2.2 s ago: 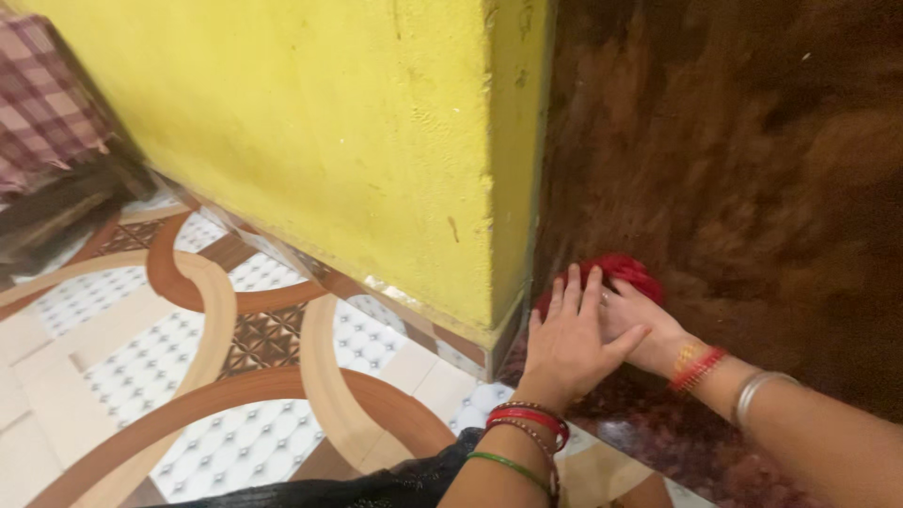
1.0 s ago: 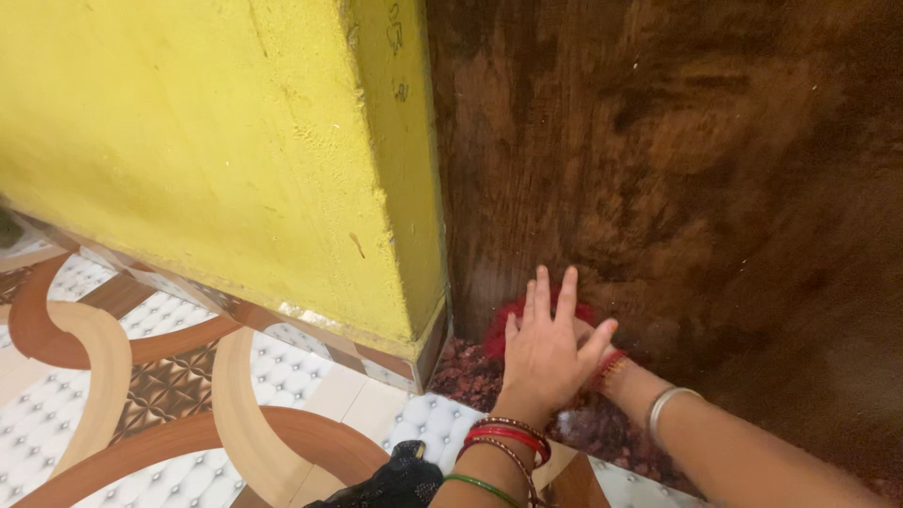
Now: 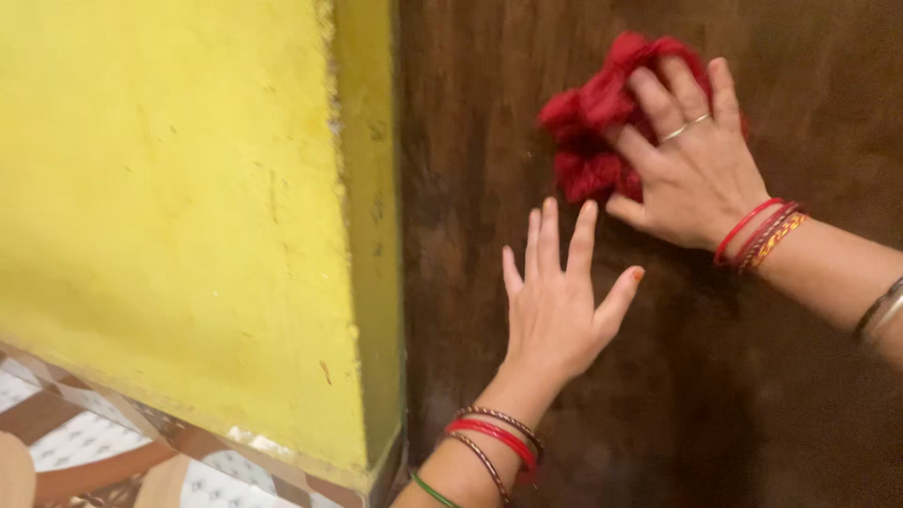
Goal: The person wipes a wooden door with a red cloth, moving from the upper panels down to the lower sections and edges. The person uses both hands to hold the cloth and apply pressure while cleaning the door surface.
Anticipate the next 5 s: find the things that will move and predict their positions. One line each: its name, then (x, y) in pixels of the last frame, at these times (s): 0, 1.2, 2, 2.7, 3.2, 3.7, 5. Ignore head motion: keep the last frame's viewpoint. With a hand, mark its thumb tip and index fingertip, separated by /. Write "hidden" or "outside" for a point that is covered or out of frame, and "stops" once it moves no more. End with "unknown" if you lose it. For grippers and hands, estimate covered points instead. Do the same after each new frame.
red cloth: (628, 120) (517, 24) outside outside outside outside outside
left hand: (632, 278)/(578, 206) (491, 23)/outside outside outside outside outside outside
right hand: (602, 212)/(607, 143) (522, 82)/(488, 5) outside outside outside outside outside

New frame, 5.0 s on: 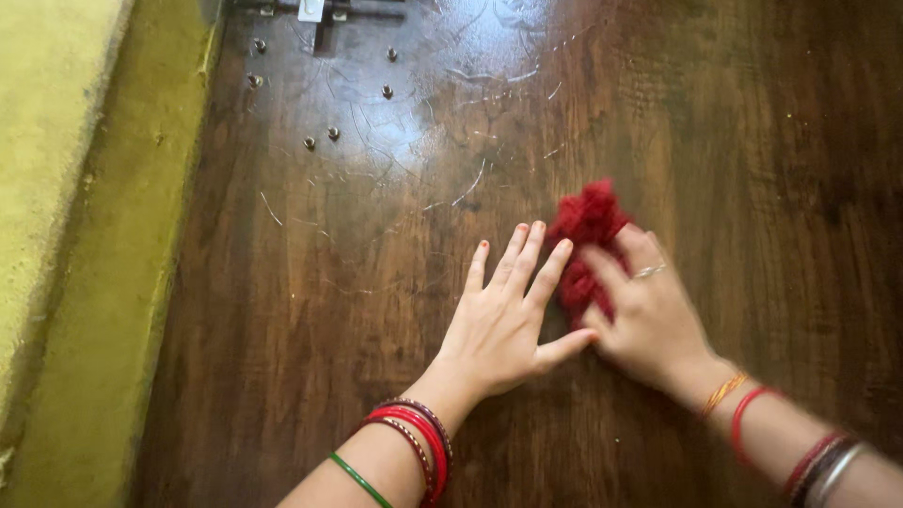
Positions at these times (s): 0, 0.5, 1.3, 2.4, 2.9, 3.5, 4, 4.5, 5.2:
red cloth: (587, 247) (819, 220) outside outside (898, 358) (810, 342) (896, 240) (700, 253) (599, 138)
left hand: (594, 337)/(563, 236) (682, 370)/(644, 271) (687, 380)/(650, 283) (830, 461)/(793, 346) (830, 470)/(805, 359) (844, 483)/(811, 349) (837, 469)/(804, 347) (805, 409)/(800, 296) (657, 218)/(599, 132)
right hand: (598, 301)/(601, 244) (765, 240)/(801, 213) (866, 287)/outside (881, 342)/outside (858, 394)/(874, 341) (775, 403)/(786, 338) (861, 250)/(895, 200) (720, 320)/(699, 266) (595, 206)/(590, 151)

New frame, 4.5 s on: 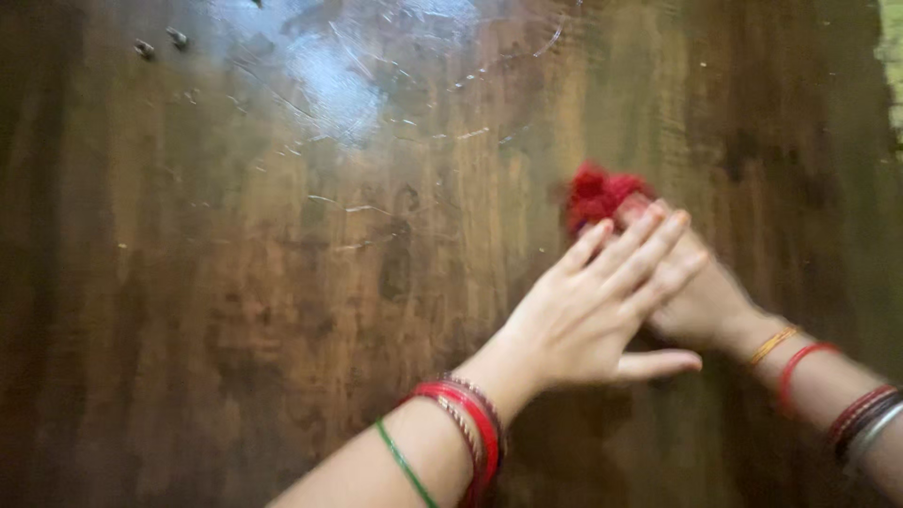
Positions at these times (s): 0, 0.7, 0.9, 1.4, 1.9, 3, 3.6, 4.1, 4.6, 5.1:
red cloth: (607, 205) (503, 67) (533, 9) (619, 19) outside (844, 128) (700, 80) (873, 180) (782, 221) (900, 263)
left hand: (688, 362)/(693, 245) (560, 161)/(503, 59) (558, 169)/(503, 67) (560, 173)/(507, 66) (555, 178)/(524, 86) (692, 237)/(653, 140) (703, 258)/(663, 149) (715, 254)/(668, 157) (732, 321)/(706, 215) (741, 319)/(704, 221)
right hand: (622, 275)/(605, 219) (500, 149)/(495, 84) (528, 60)/(520, 5) (575, 65)/(599, 29) (635, 5)/outside (814, 123)/(855, 104) (683, 123)/(701, 75) (842, 168)/(888, 154) (750, 252)/(790, 210) (867, 258)/outside

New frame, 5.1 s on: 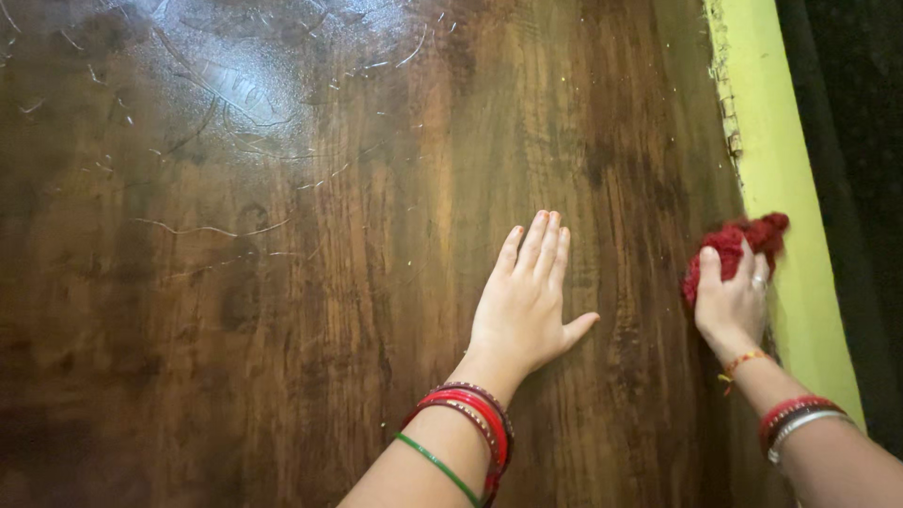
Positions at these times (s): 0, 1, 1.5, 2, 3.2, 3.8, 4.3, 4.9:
red cloth: (734, 254) (596, 264) (465, 323) (527, 327) (561, 397) (321, 431) (215, 423) (14, 322)
left hand: (598, 317)/(560, 226) (459, 407)/(425, 292) (356, 435)/(313, 308) (317, 477)/(271, 352) outside/(197, 423) outside/(137, 464) outside outside
right hand: (708, 251)/(747, 239) (575, 305)/(594, 246) (422, 361)/(464, 300) (504, 391)/(515, 315) (537, 424)/(579, 365) outside/(317, 437) outside/(209, 436) (15, 419)/(19, 325)

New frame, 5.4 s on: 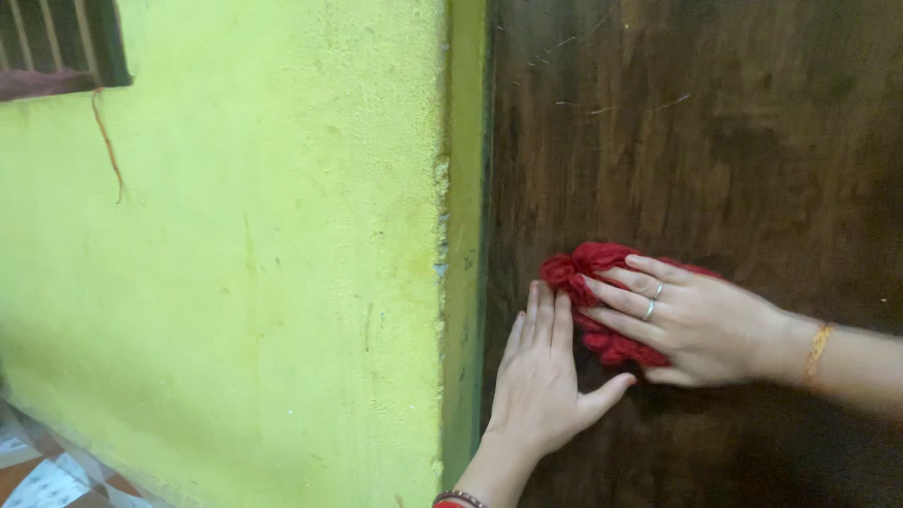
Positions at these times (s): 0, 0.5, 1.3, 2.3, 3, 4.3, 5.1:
red cloth: (607, 299) (567, 96) (518, 35) (544, 214) (667, 209) outside outside
left hand: (628, 376)/(555, 287) (593, 352)/(505, 272) (572, 359)/(482, 291) (587, 358)/(497, 287) (679, 426)/(598, 323) (856, 413)/(835, 277) outside
right hand: (637, 372)/(584, 299) (567, 185)/(556, 110) (525, 99)/(521, 13) (558, 286)/(543, 202) (667, 295)/(669, 213) outside (872, 312)/outside

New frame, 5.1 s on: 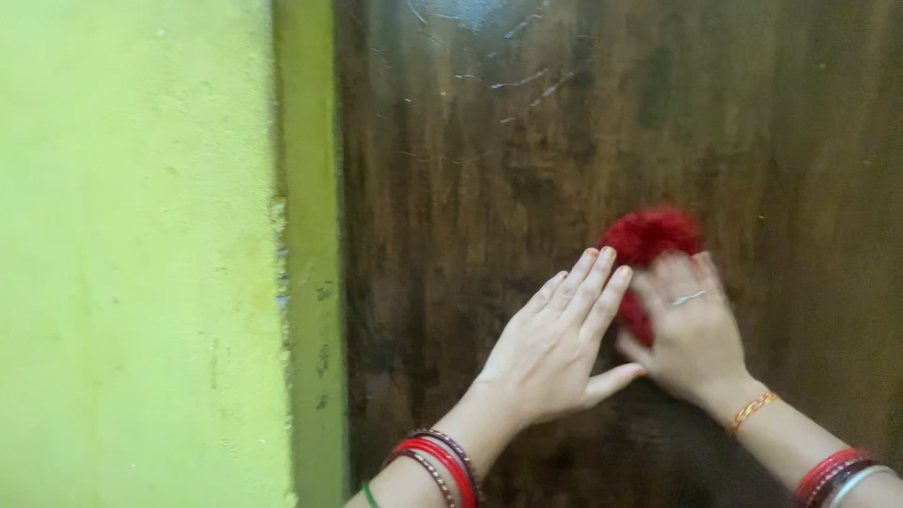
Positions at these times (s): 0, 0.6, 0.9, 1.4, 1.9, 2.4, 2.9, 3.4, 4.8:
red cloth: (649, 261) (877, 261) (662, 330) outside (657, 395) (834, 460) (733, 444) (634, 494) (673, 330)
left hand: (638, 370)/(616, 268) (633, 396)/(603, 302) (594, 414)/(599, 313) (587, 452)/(596, 341) (569, 495)/(574, 378) outside/(581, 400) outside/(575, 419) outside/(575, 423) (658, 388)/(623, 289)
right hand: (637, 317)/(656, 264) (807, 298)/(851, 266) (650, 376)/(649, 330) (869, 379)/outside (643, 456)/(647, 390) (789, 476)/(843, 438) (702, 496)/(711, 437) outside/(621, 471) (634, 389)/(616, 348)

